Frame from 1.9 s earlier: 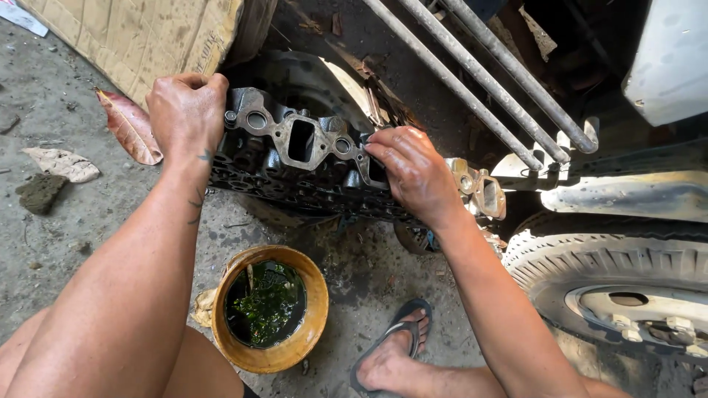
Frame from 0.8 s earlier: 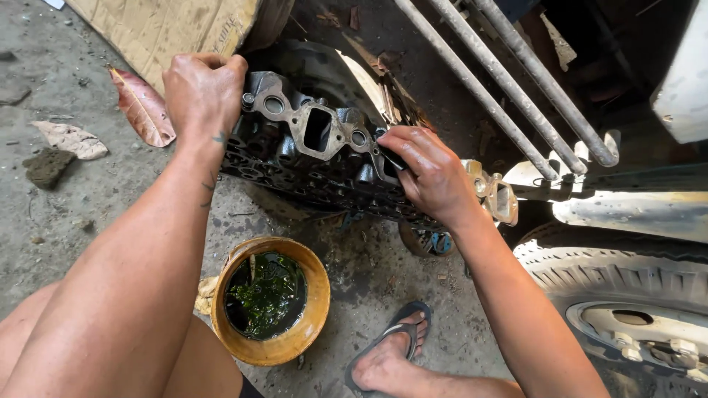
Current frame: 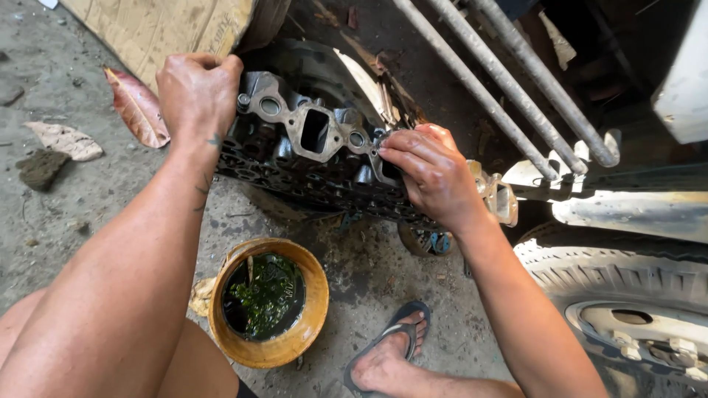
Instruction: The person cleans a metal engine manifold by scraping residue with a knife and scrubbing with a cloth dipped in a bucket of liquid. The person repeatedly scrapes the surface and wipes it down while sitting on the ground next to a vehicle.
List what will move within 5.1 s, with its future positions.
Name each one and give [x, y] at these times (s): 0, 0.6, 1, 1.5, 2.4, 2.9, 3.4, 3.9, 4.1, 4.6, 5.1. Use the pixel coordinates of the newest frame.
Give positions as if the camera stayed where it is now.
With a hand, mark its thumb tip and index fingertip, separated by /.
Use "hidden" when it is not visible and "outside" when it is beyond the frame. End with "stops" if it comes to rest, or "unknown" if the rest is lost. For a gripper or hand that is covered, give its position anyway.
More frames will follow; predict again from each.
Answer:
right hand: [397, 159]/[378, 156] [395, 164]/[374, 162] [395, 177]/[374, 174] [390, 171]/[368, 167] [402, 160]/[388, 135] [399, 153]/[377, 146] [401, 152]/[380, 143] [400, 153]/[378, 144] [396, 158]/[377, 145] [401, 157]/[378, 141] [398, 153]/[376, 139]

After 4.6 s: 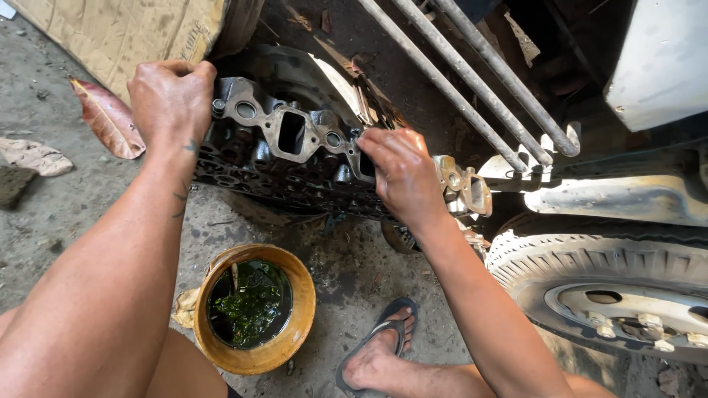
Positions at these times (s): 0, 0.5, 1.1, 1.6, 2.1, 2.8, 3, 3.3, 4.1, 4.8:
small dark scrubbing pad: [361, 136] [356, 138] [357, 148] [388, 147] [381, 141] [364, 137] [379, 139] [372, 141] [384, 143] hidden
right hand: [378, 157]/[355, 142] [375, 153]/[352, 140] [371, 177]/[347, 149] [389, 164]/[382, 140] [386, 152]/[374, 140] [377, 158]/[360, 138] [385, 157]/[372, 142] [385, 161]/[373, 138] [393, 158]/[375, 146] [373, 189]/[386, 154]

